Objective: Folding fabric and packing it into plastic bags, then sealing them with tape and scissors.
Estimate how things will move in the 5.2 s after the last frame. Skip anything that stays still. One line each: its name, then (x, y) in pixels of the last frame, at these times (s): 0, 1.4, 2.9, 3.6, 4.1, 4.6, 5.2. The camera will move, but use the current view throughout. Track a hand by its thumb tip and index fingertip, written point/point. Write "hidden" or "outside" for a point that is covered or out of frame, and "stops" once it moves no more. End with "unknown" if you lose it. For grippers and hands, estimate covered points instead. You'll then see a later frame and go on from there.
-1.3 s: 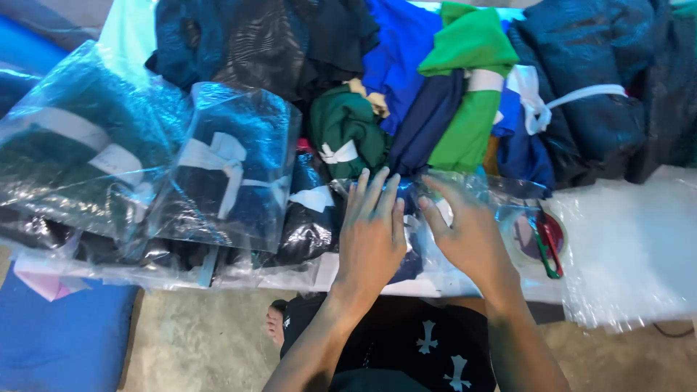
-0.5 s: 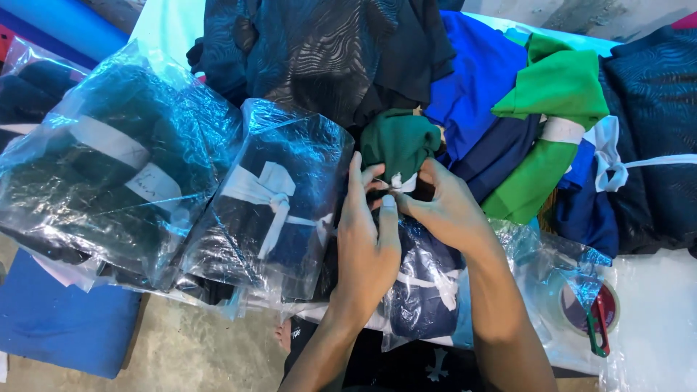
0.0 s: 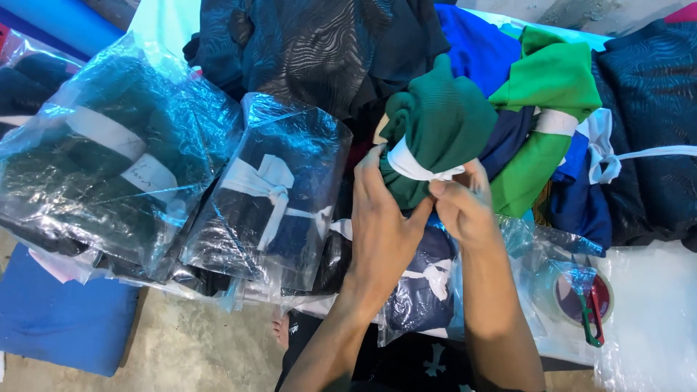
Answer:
dark green fabric bundle with white tie: (433, 139) (541, 284) (537, 254) (555, 262) (543, 262) (555, 291) (555, 266)
clear plastic bag with navy fabric bundle: (427, 279) (427, 279) (461, 195) (433, 182) (431, 186) (427, 185) (430, 193)
left hand: (431, 196)/(382, 143) (550, 276)/(534, 205) (466, 201)/(531, 160) (460, 267)/(475, 245) (449, 264)/(469, 239) (459, 282)/(465, 250) (481, 266)/(465, 245)
right hand: (432, 191)/(434, 142) (575, 315)/(561, 240) (522, 273)/(561, 238) (552, 261)/(606, 232) (542, 263)/(590, 227) (565, 280)/(595, 235) (573, 266)/(604, 226)

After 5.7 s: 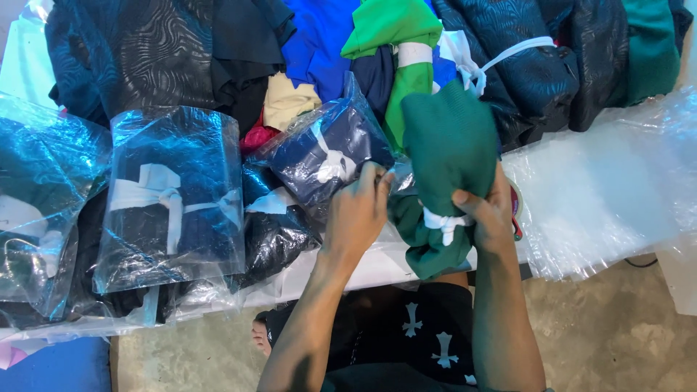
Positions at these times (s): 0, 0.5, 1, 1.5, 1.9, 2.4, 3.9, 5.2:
dark green fabric bundle with white tie: (444, 183) (425, 192) (408, 196) (403, 201) (413, 211) (427, 221) (424, 224) (416, 220)
clear plastic bag with navy fabric bundle: (330, 152) (322, 151) (320, 151) (322, 139) (322, 132) (334, 131) (343, 139) (348, 136)
left hand: (389, 175)/(382, 180) (378, 166)/(365, 197) (364, 174)/(361, 197) (350, 150)/(365, 151) (360, 152)/(371, 146) (388, 157)/(398, 151) (423, 188)/(421, 177) (433, 197)/(447, 198)
right hand: (458, 196)/(471, 149) (424, 206)/(434, 151) (414, 185)/(404, 157) (406, 174)/(393, 185) (414, 200)/(400, 168) (413, 195)/(393, 164) (418, 177)/(406, 165) (414, 179)/(415, 183)

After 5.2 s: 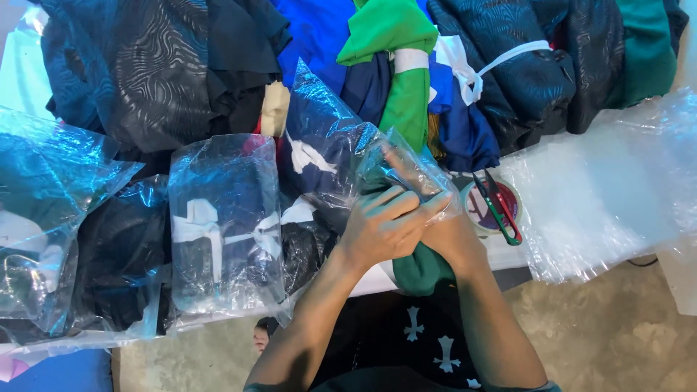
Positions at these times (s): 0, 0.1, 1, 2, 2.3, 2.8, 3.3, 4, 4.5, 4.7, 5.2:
dark green fabric bundle with white tie: (414, 226) (410, 229) (408, 222) (396, 217) (402, 202) (415, 190) (416, 193) (422, 188) (427, 182) stops
left hand: (430, 208)/(445, 208) (426, 203)/(432, 211) (434, 193)/(419, 146) (440, 201)/(423, 160) (416, 199)/(405, 187) (412, 199)/(414, 198) (408, 204)/(404, 178) (411, 202)/(399, 186) (404, 195)/(393, 175) (385, 189)/(381, 173) (366, 203)/(372, 174)
right hand: (411, 185)/(412, 190) (396, 191)/(394, 152) (402, 187)/(411, 154) (408, 238)/(410, 203) (416, 212)/(418, 196) (443, 193)/(447, 171) (437, 196)/(443, 170) (431, 205)/(438, 181) stops

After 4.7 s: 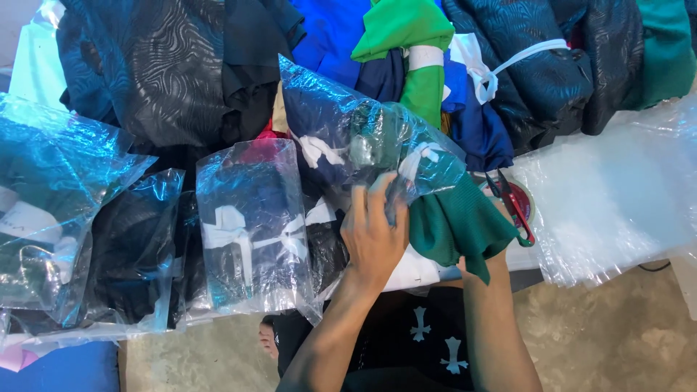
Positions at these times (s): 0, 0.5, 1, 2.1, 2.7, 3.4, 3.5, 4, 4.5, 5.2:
dark green fabric bundle with white tie: (430, 180) (436, 181) (427, 183) (406, 167) (397, 158) (390, 156) (386, 157) stops
clear plastic bag with navy fabric bundle: (357, 137) (356, 138) (361, 140) (351, 138) (344, 138) (347, 139) (343, 137) (351, 141) (355, 146) (355, 146)
left hand: (399, 188)/(396, 172) (379, 201)/(387, 172) (408, 229)/(381, 206) (397, 231)/(400, 229) (424, 230)/(400, 221) (393, 209)/(393, 225) (395, 212)/(399, 222) (405, 219)/(404, 223) (416, 229)/(419, 229) (415, 228)/(412, 234)
right hand: (438, 209)/(448, 181) (439, 210)/(449, 178) (436, 209)/(452, 156) (433, 215)/(447, 162) (420, 209)/(428, 167) (399, 206)/(406, 224) (406, 194)/(405, 219) (413, 214)/(428, 167) (410, 213)/(419, 222) (453, 233)/(428, 195)

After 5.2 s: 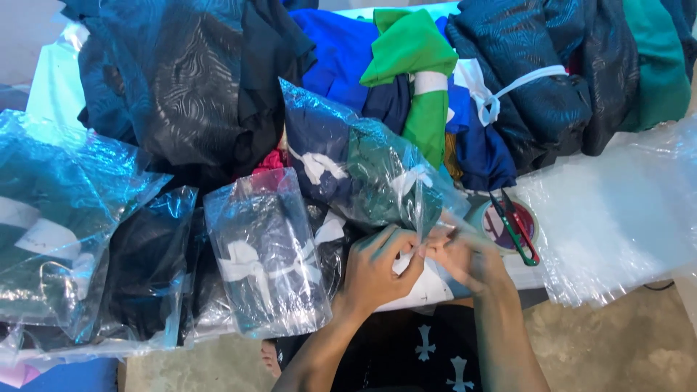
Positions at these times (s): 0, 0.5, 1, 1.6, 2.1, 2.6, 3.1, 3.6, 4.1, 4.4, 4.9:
dark green fabric bundle with white tie: (392, 179) (394, 187) (388, 184) (392, 178) (420, 165) (409, 188) (387, 197) (391, 192) (387, 178) stops
clear plastic bag with navy fabric bundle: (362, 163) (363, 169) (360, 166) (364, 161) (391, 152) (377, 161) (368, 164) (378, 149) (375, 139) stops
left hand: (419, 243)/(417, 249) (420, 256)/(418, 256) (421, 246)/(419, 256) (428, 250)/(427, 246) (403, 236)/(387, 255) (379, 202)/(337, 188) (386, 196)/(330, 184) (398, 208)/(334, 173) (390, 217)/(357, 182) (395, 215)/(357, 188) (406, 218)/(354, 173)
right hand: (456, 249)/(431, 212) (440, 203)/(408, 215) (428, 233)/(421, 218) (429, 245)/(414, 231) (452, 212)/(446, 202) (435, 234)/(427, 231) (437, 229)/(407, 234) (415, 244)/(415, 234) (397, 232)/(403, 221) (395, 228)/(394, 215) (415, 245)/(412, 214)

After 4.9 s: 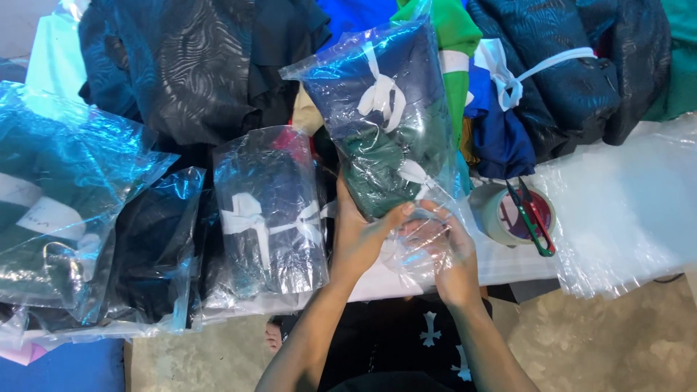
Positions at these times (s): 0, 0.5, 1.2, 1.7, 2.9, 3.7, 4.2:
dark green fabric bundle with white tie: (394, 163) (385, 159) (395, 173) (401, 166) (423, 175) (410, 175) (415, 170)
clear plastic bag with navy fabric bundle: (383, 122) (374, 121) (396, 136) (402, 133) (418, 142) (409, 147) (410, 142)
left hand: (421, 208)/(364, 159) (400, 208)/(332, 151) (381, 219)/(341, 154) (394, 219)/(339, 157) (414, 252)/(418, 233) (393, 244)/(392, 229) (423, 260)/(406, 203)
right hand: (425, 234)/(423, 201) (496, 252)/(486, 253) (463, 231)/(426, 215) (441, 230)/(430, 216) (486, 222)/(476, 206) (492, 242)/(450, 217) (493, 214)/(464, 197)

